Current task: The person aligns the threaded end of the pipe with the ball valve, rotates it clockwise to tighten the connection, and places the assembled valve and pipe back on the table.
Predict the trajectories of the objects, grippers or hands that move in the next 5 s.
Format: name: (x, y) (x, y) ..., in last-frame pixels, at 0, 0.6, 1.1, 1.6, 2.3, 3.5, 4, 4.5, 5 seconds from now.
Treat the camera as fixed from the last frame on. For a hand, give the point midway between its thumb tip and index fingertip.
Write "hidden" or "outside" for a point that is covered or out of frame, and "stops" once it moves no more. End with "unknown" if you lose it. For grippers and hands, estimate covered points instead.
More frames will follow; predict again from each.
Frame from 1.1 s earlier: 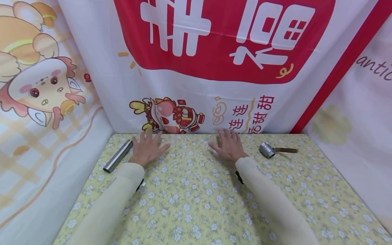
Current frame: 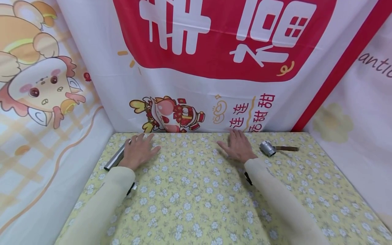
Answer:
left hand: (153, 140) (148, 142) (142, 143) (136, 144) (126, 147) (121, 152) (120, 152) (118, 158) (116, 160)
right hand: (220, 135) (225, 136) (230, 136) (236, 137) (249, 140) (263, 146) stops

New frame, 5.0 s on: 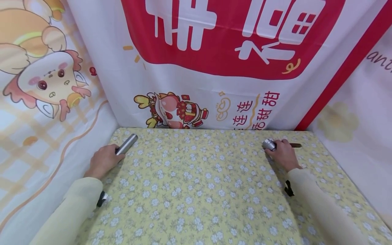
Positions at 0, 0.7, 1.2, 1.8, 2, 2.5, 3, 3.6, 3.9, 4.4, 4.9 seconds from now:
silver threaded metal pipe: (124, 148) (126, 140) (130, 140) (135, 141) (137, 141) (138, 141) (141, 141) (144, 142) (145, 143) (149, 144) (153, 143)
metal ball valve with lever handle: (270, 145) (273, 141) (274, 139) (275, 137) (275, 137) (274, 137) (272, 134) (270, 134) (267, 135) (264, 135) (260, 136)
left hand: (120, 154) (121, 144) (123, 140) (128, 141) (129, 140) (132, 140) (134, 140) (137, 140) (138, 141) (142, 142) (145, 141)
right hand: (266, 148) (266, 143) (267, 141) (269, 138) (269, 138) (267, 137) (265, 135) (264, 134) (261, 136) (257, 136) (253, 137)

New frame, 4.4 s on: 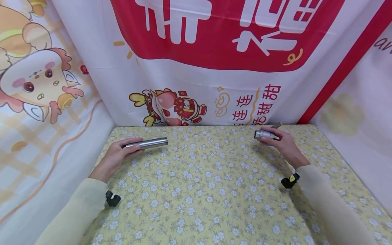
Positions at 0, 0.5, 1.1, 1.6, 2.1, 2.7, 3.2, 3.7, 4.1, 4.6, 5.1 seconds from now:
silver threaded metal pipe: (146, 144) (150, 143) (154, 143) (157, 144) (159, 144) (161, 144) (162, 144) (164, 144) (166, 144) stops
metal ball valve with lever handle: (265, 135) (261, 136) (259, 137) (257, 138) (254, 139) (251, 139) (247, 139) (243, 140) (242, 140) (240, 140) (236, 141)
left hand: (139, 142) (142, 140) (147, 141) (150, 141) (151, 142) (153, 141) (153, 141) (156, 141) (158, 142) (159, 142) (161, 143)
right hand: (258, 132) (254, 133) (252, 133) (250, 135) (247, 135) (245, 136) (241, 137) (237, 137) (235, 137) (233, 138) (230, 138)

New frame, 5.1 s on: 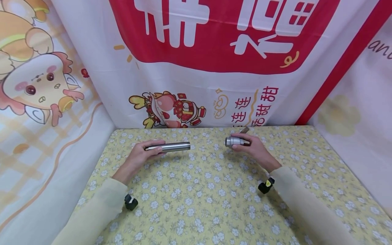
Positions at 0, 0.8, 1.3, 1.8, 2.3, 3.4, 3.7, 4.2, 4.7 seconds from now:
silver threaded metal pipe: (168, 147) (171, 147) (173, 147) (175, 147) (176, 147) (180, 149) (181, 149) stops
metal ball valve with lever handle: (235, 142) (232, 143) (230, 143) (227, 143) (226, 145) (223, 146) (222, 147) (220, 147) (219, 148)
left hand: (160, 144) (164, 144) (165, 144) (167, 144) (168, 144) (172, 145) (173, 145) (175, 146) (177, 146)
right hand: (229, 140) (225, 141) (223, 141) (220, 141) (219, 143) (216, 144) (214, 145) stops

